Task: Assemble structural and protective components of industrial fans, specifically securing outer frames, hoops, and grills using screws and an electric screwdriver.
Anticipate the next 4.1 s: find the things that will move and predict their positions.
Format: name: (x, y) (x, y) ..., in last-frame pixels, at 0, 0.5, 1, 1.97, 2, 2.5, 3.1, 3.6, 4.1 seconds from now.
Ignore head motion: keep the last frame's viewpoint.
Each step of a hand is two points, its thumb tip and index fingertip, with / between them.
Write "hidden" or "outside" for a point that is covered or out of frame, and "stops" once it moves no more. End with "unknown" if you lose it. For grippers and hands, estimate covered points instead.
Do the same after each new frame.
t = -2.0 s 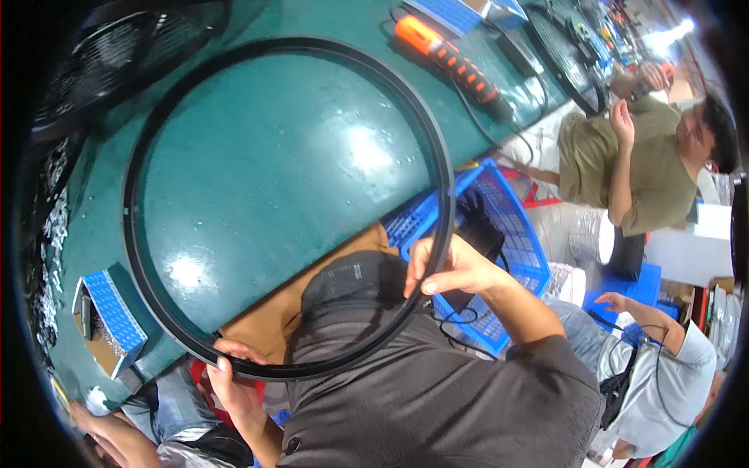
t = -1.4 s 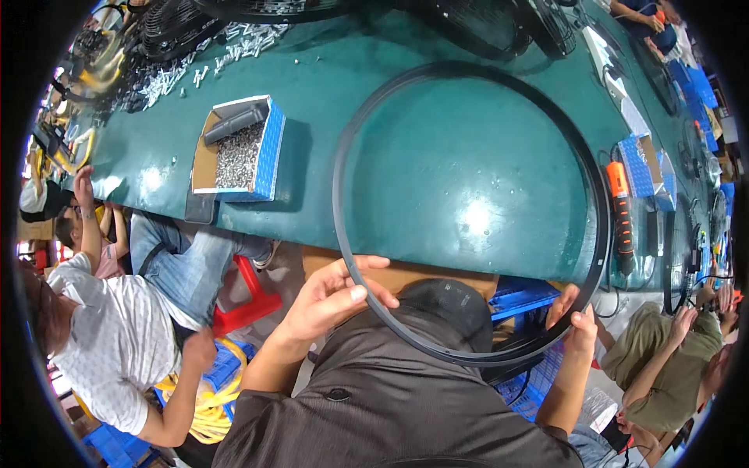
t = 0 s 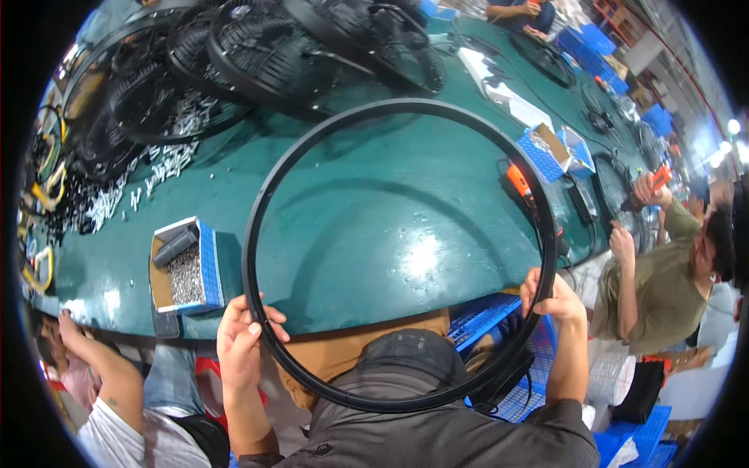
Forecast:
black plastic fan hoop: (400, 255) (450, 251) (456, 246) (403, 290) (403, 294) (394, 290) (397, 267) (393, 266) (383, 270)
left hand: (258, 325)/(261, 295) (231, 256)/(245, 242) (288, 200)/(294, 181) (243, 296)/(270, 308) (245, 299)/(271, 311) (277, 330)/(299, 338) (391, 392)/(386, 372) (388, 402)/(386, 379) (354, 387)/(359, 366)
right hand: (537, 311)/(536, 290) (569, 266)/(561, 246) (517, 154)/(518, 139) (512, 344)/(500, 327) (510, 347)/(497, 329) (442, 386)/(442, 353) (506, 363)/(497, 336) (503, 363)/(497, 342) (472, 372)/(476, 351)

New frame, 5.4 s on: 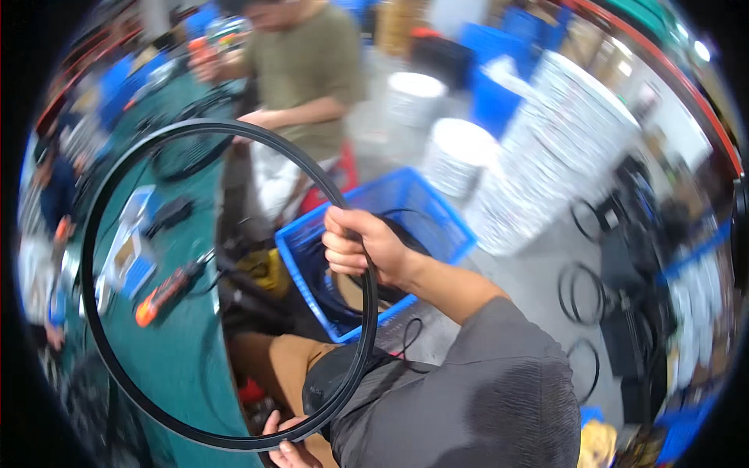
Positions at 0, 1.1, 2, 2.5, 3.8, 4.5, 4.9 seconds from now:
black plastic fan hoop: (229, 284) (382, 255) hidden hidden hidden hidden hidden
black plastic fan hoop: hidden hidden (403, 216) (252, 237) (233, 434) (204, 444) (206, 454)
left hand: (283, 439)/(275, 413) (296, 421)/(293, 415) (305, 397)/(300, 391) (265, 461)/(238, 454) outside outside outside
right hand: (338, 212)/(350, 239) (389, 257)/(401, 243) (424, 194)/(432, 184) (349, 104)/(353, 113) (236, 329)/(248, 362) (205, 326)/(201, 333) (198, 325)/(195, 335)

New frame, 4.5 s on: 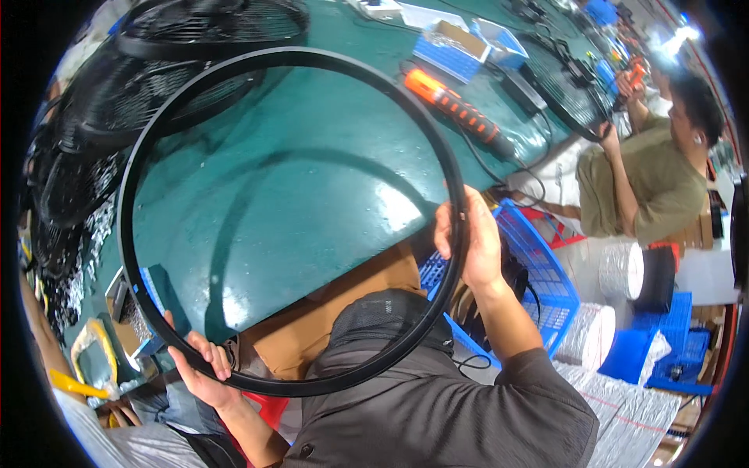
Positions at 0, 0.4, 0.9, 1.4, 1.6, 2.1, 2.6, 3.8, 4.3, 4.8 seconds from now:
black plastic fan hoop: (293, 222) (273, 227) (305, 261) (271, 286) (274, 267) (292, 248) (287, 247) (292, 267) (283, 264) (277, 243)
left hand: (168, 350)/(166, 312) (173, 352)/(175, 316) (131, 249)/(196, 184) (199, 341)/(205, 348) (215, 339)/(224, 346) (284, 351)/(254, 313) (292, 366)/(219, 311) (297, 405)/(222, 339) (273, 369)/(217, 337) (194, 323)/(149, 299)
right hand: (479, 198)/(451, 182) (478, 189)/(450, 178) outside (515, 403)/(470, 383) (418, 395)/(391, 367) (422, 346)/(411, 333) (441, 343)/(424, 327) (441, 366)/(427, 356) (415, 363)/(412, 339) (394, 342)/(392, 312)

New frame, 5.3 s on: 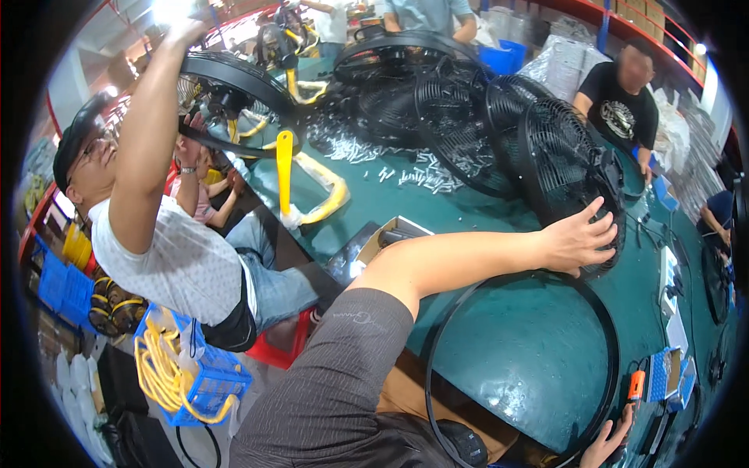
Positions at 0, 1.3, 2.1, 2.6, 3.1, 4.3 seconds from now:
left hand: (573, 274)/(612, 251) (522, 180)/(581, 151) (460, 339)/(472, 299) (424, 319)/(439, 292) (438, 330)/(440, 305) (432, 330)/(435, 314)
right hand: (609, 418)/(629, 403) (604, 420)/(618, 409) (603, 422)/(616, 409) (610, 421)/(618, 411) (609, 423)/(613, 414) (603, 406)/(605, 404)

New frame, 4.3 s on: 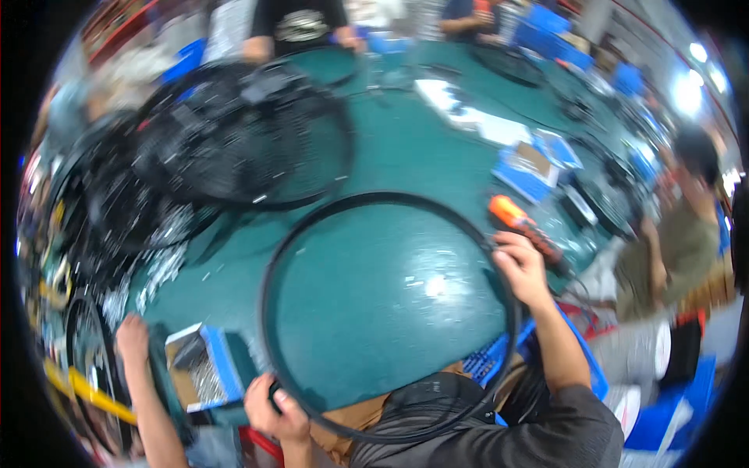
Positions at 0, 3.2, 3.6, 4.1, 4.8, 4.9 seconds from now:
black plastic fan hoop: (390, 316) (374, 310) stops
black wire fan grill with mount and handle: (609, 187) (501, 57) (407, 325) (271, 377) (376, 302) (390, 290)
left hand: (281, 392)/(269, 377) (312, 376)/(238, 320) outside/(336, 436) outside/(232, 433) unknown

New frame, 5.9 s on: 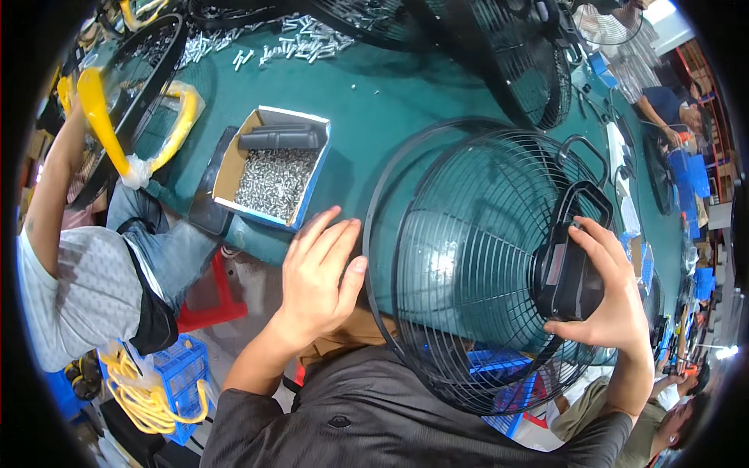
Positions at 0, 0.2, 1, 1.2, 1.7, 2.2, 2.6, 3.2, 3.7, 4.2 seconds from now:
black plastic fan hoop: (468, 255) (469, 252) (475, 256) (468, 255) (476, 252) (465, 264) (480, 265) (513, 275) (514, 278) (520, 280)
black wire fan grill with mount and handle: (506, 271) (484, 265) (480, 264) (491, 258) (498, 262) (504, 272) (454, 248) (496, 264) (555, 289) (561, 294)
left hand: (359, 258)/(354, 223) (361, 261)/(358, 225) (360, 262)/(353, 228) (360, 255)/(348, 203) (398, 244)/(382, 197) (360, 206)/(360, 166) (346, 195)/(347, 154) (317, 186)/(321, 145) unknown
right hand: (562, 322)/(578, 232) (549, 314)/(554, 224) (599, 267)/(616, 202) (612, 272)/(617, 253) (593, 294)/(592, 267) (591, 313)/(583, 286) (615, 323)/(602, 284) (534, 368)/(579, 319) (525, 379)/(567, 325) (531, 378)/(571, 323)

